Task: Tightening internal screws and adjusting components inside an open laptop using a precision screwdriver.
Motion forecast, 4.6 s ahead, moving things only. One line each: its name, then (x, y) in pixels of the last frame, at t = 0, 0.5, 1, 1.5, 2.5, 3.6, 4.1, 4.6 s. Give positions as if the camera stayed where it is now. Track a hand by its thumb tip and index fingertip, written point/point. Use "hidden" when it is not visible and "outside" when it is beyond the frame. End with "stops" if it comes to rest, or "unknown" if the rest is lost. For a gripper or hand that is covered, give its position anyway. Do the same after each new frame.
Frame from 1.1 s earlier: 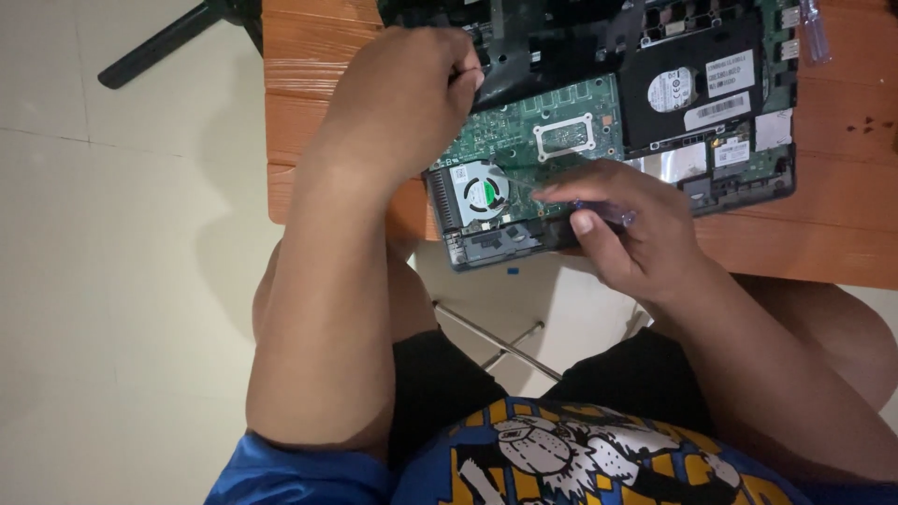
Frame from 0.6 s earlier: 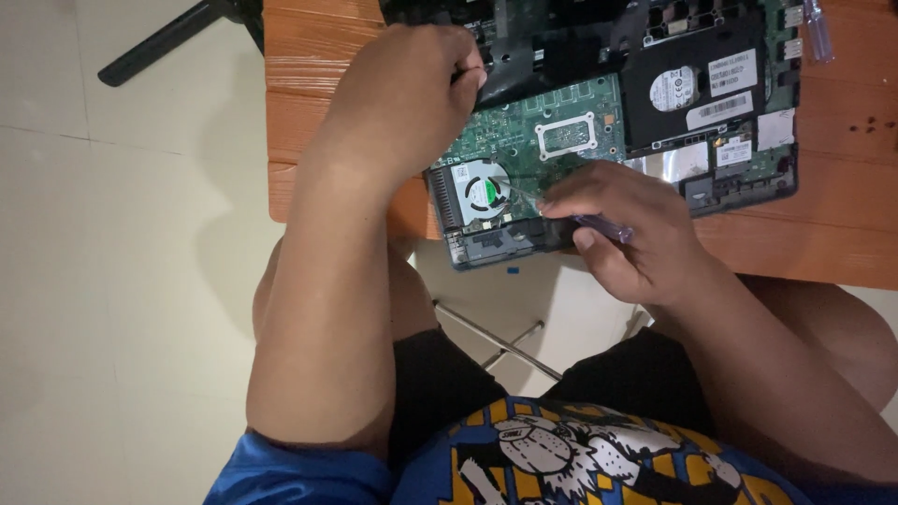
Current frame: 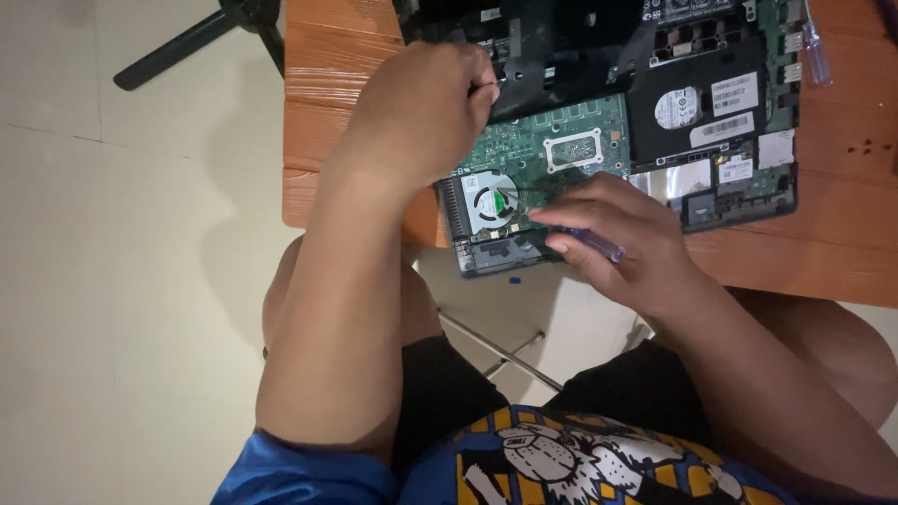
right hand: (551, 240)/(538, 218) (567, 238)/(548, 224) (563, 242)/(547, 232) (561, 239)/(544, 231) (558, 239)/(540, 228) (556, 242)/(539, 226) (566, 246)/(546, 231) (572, 245)/(550, 226)

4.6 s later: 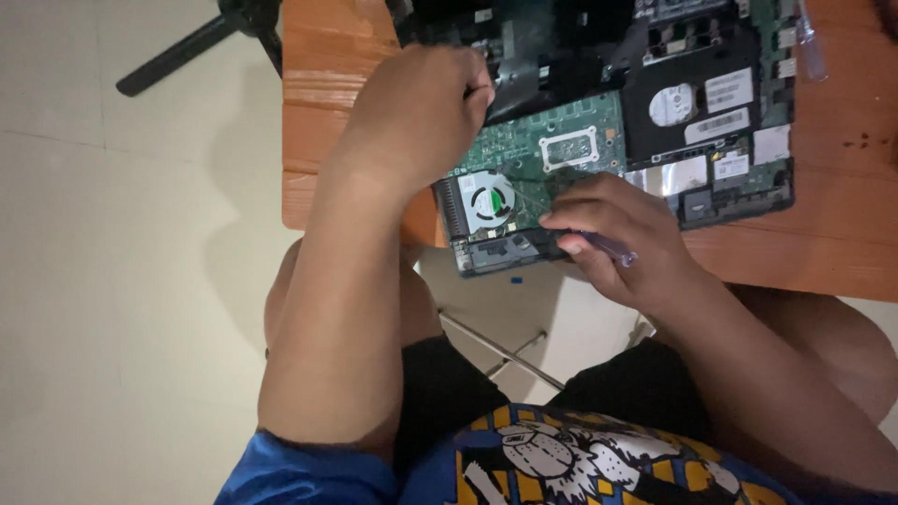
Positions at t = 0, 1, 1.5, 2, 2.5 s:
purple-handled precision screwdriver: (596, 241) (819, 111) (739, 105) (708, 101) (686, 109)
black plastic insulating sheet: (550, 62) (557, 43) (556, 43) (554, 42) (548, 42)
right hand: (567, 242)/(545, 224) (862, 86)/(760, 155) (774, 80)/(731, 102) (750, 97)/(705, 101) (739, 108)/(685, 106)

